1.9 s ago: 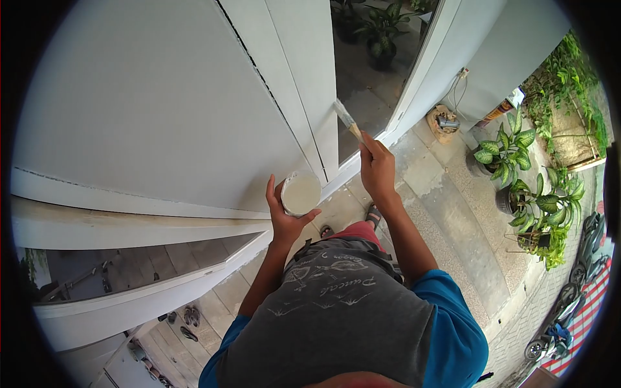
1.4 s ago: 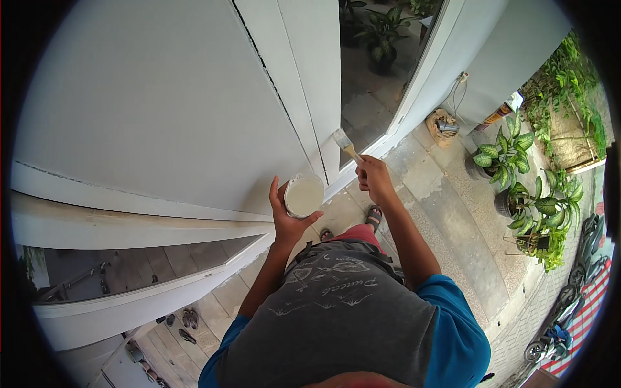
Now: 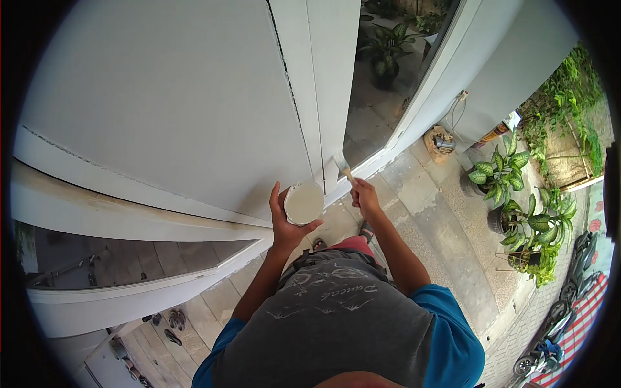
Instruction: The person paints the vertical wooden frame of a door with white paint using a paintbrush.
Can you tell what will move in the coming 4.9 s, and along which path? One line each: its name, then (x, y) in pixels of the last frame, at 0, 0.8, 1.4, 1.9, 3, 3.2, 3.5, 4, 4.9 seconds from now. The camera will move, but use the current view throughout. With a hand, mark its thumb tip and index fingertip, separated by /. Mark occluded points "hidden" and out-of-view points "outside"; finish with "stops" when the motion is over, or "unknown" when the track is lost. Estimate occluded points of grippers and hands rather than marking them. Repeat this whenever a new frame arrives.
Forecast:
paintbrush with wooden handle: (347, 173) (348, 176) (352, 153) (360, 133) (319, 198) (304, 215) (287, 238) (290, 243) (404, 255)
small cup of white paint: (302, 204) (303, 206) (305, 207) (303, 210) (326, 271) (318, 285) (308, 300) (319, 299) (352, 265)
right hand: (353, 179)/(348, 180) (354, 182)/(349, 186) (359, 165)/(352, 165) (376, 152)/(364, 141) (340, 198)/(334, 197) (327, 214)/(321, 213) (308, 237)/(303, 237) (315, 238)/(308, 239) (406, 236)/(402, 237)

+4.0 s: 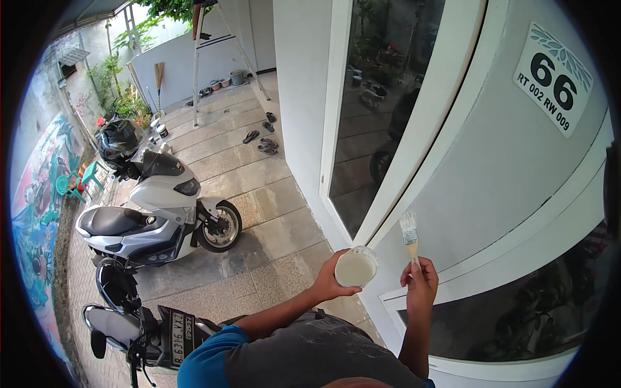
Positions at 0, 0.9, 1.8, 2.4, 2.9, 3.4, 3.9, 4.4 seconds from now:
paintbrush with wooden handle: (412, 248) (443, 300) (409, 299) (419, 290) (405, 301) (412, 299) (422, 303) (431, 300)
small cup of white paint: (356, 269) (391, 293) (389, 289) (387, 286) (386, 288) (390, 290) (400, 294) (408, 291)
left hand: (360, 291)/(353, 251) (400, 312)/(387, 272) unknown
right hand: (415, 265)/(413, 261) (452, 301)/(460, 291) (409, 305)/(411, 296) (425, 290)/(432, 278) (406, 305)/(415, 297) (409, 305)/(419, 298) (421, 307)/(429, 303) (431, 302)/(441, 299)

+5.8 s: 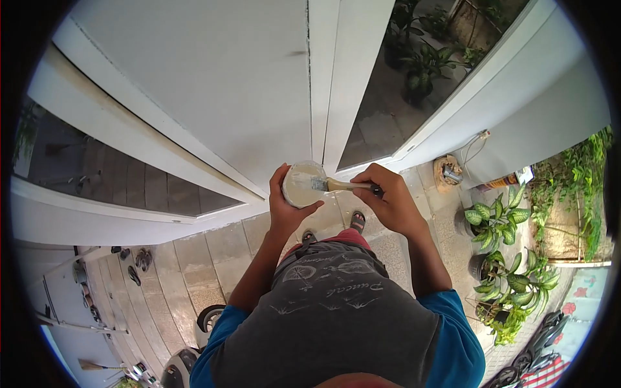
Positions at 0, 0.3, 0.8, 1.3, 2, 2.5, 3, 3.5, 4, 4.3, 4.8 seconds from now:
paintbrush with wooden handle: (336, 185) (363, 166) (377, 124) (372, 123) (382, 111) (358, 150) (365, 121) (393, 95) (359, 145) (383, 99) (369, 122)
right hand: (357, 192)/(357, 185) (376, 177)/(371, 176) (386, 141)/(382, 138) (382, 142)/(378, 140) (390, 132)/(384, 130) (365, 158)/(362, 160) (373, 138)/(370, 138) (399, 120)/(394, 118) (365, 156)/(364, 158) (392, 123)/(388, 121) (379, 140)/(376, 141)

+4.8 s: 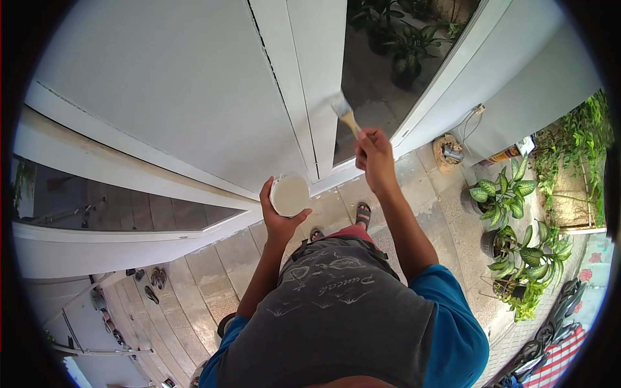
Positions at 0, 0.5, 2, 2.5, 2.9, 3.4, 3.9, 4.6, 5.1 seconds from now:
paintbrush with wooden handle: (348, 117) (342, 158) (340, 148) (336, 123) (332, 124) (332, 159) (325, 109) (330, 113) (332, 164)
small cup of white paint: (289, 194) (290, 194) (281, 201) (279, 199) (277, 199) (276, 201) (275, 202) (275, 205) (274, 209)
right hand: (361, 135)/(359, 136) (349, 161)/(349, 162) (347, 155)/(346, 156) (343, 141)/(342, 140) (341, 138)/(340, 140) (335, 167)/(335, 168) (335, 133)/(333, 133) (336, 139)/(335, 140) (335, 169)/(335, 173)

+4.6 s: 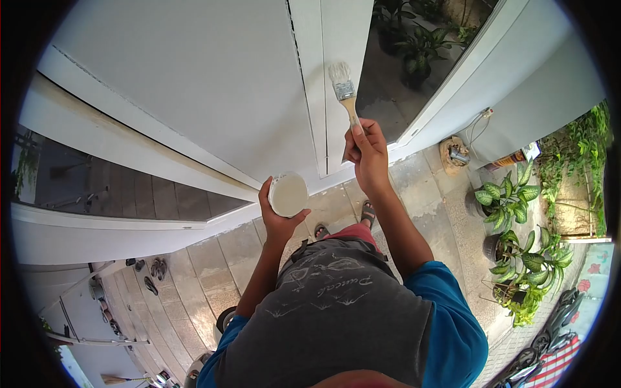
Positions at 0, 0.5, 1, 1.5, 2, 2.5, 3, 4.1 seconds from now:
paintbrush with wooden handle: (349, 104) (344, 158) (348, 134) (338, 141) (338, 159) (345, 147) (316, 186) (274, 205)
right hand: (354, 129)/(353, 130) (346, 163)/(346, 166) (355, 147)/(352, 149) (342, 151)/(343, 156) (340, 165)/(340, 170) (359, 162)/(359, 157) (325, 186)/(329, 173) (280, 212)/(273, 203)

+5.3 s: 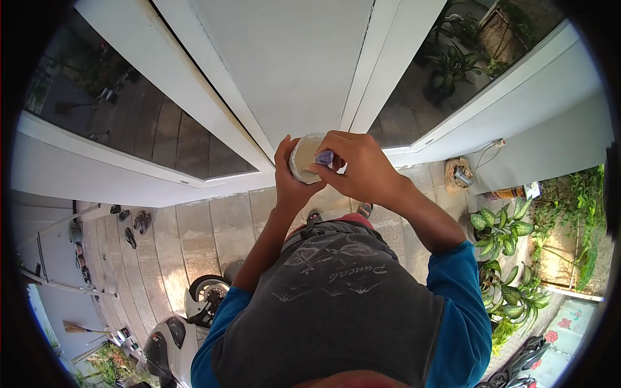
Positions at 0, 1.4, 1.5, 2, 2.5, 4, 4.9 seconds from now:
paintbrush with wooden handle: (323, 158) (380, 142) (381, 146) (382, 150) (360, 124) (360, 113) (348, 147)
small cup of white paint: (310, 160) (339, 144) (340, 147) (339, 146) (305, 143) (291, 143) (289, 147)
left hand: (329, 177)/(289, 137) (356, 158)/(313, 129) (356, 160)/(315, 131) (357, 162)/(318, 131) (321, 162)/(289, 122) (301, 167)/(283, 120) (299, 169)/(280, 123)
right hand: (315, 167)/(325, 156) (400, 139)/(401, 134) (401, 145)/(400, 141) (395, 161)/(388, 162) (362, 136)/(359, 132) (362, 125)/(356, 125) (350, 154)/(345, 155)

